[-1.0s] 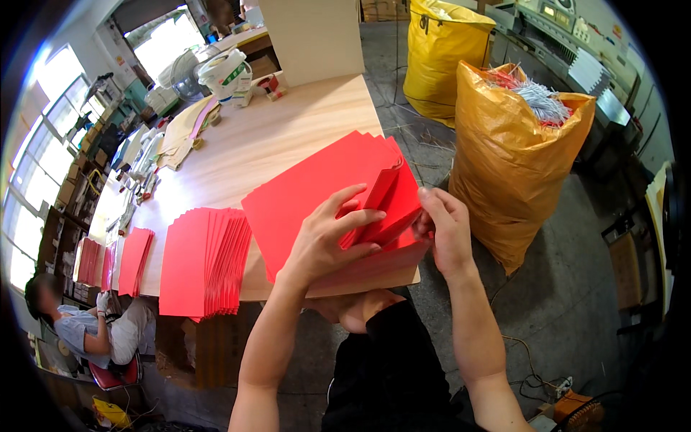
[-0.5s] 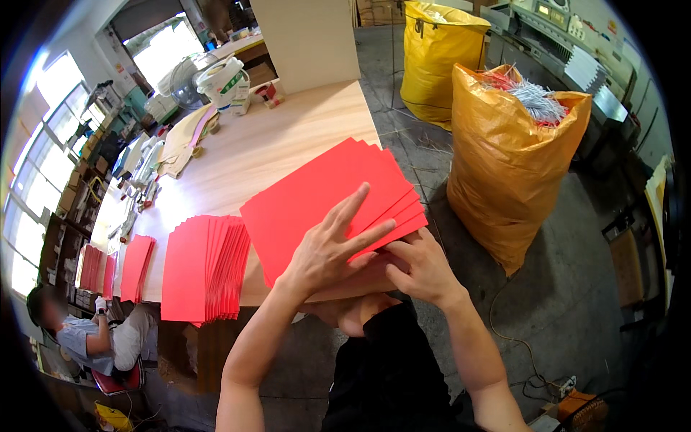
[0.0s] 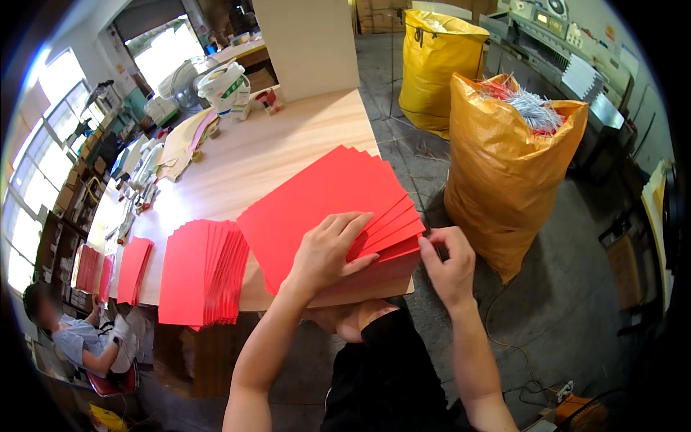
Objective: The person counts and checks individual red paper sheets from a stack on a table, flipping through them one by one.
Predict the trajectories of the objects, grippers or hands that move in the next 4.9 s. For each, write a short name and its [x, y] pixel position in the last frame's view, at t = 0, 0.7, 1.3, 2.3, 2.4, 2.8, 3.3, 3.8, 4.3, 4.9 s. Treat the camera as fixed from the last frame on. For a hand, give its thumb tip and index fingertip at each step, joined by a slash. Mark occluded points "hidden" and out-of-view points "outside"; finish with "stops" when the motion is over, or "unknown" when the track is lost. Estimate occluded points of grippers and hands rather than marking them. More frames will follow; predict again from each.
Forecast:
fanned bunch of red paper sheets: [324, 207] [319, 209] [319, 208] [319, 208] [321, 208] [324, 210] [330, 212] [336, 235] [320, 246] [186, 275]
left hand: [373, 255]/[370, 213] [362, 241]/[379, 226] [374, 262]/[378, 228] [371, 260]/[376, 229] [371, 260]/[377, 229] [371, 265]/[387, 224] [282, 272]/[288, 240] [287, 305]/[274, 298] [288, 307]/[293, 291] [183, 315]/[186, 306]
right hand: [421, 243]/[429, 245] [404, 213]/[407, 234] [407, 211]/[410, 234] [416, 209]/[418, 237] [423, 214]/[426, 238] [385, 278]/[372, 251] [384, 278]/[375, 246] [380, 274]/[381, 256] [386, 272]/[383, 247] [396, 264]/[388, 237]

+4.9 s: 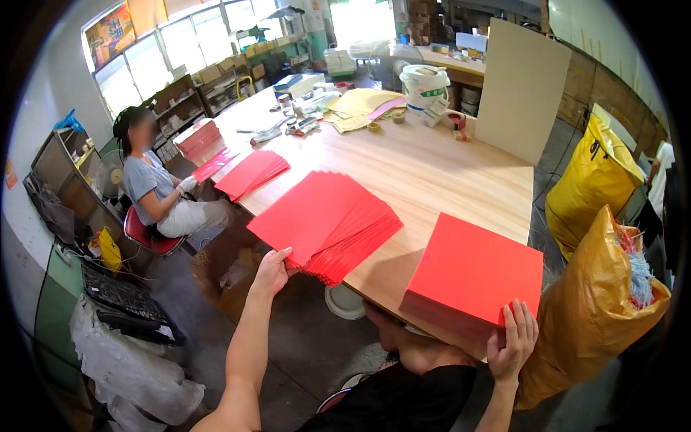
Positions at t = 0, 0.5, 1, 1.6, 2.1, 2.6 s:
left hand: [286, 245]/[294, 240] [272, 252]/[279, 256] [485, 295]/[497, 281] [491, 293]/[501, 289] [494, 318]/[508, 294] [492, 314]/[505, 285]
right hand: [498, 333]/[509, 309] [499, 335]/[509, 310] [538, 325]/[538, 332] [533, 306]/[536, 327] [544, 294]/[539, 318] [548, 292]/[534, 313]

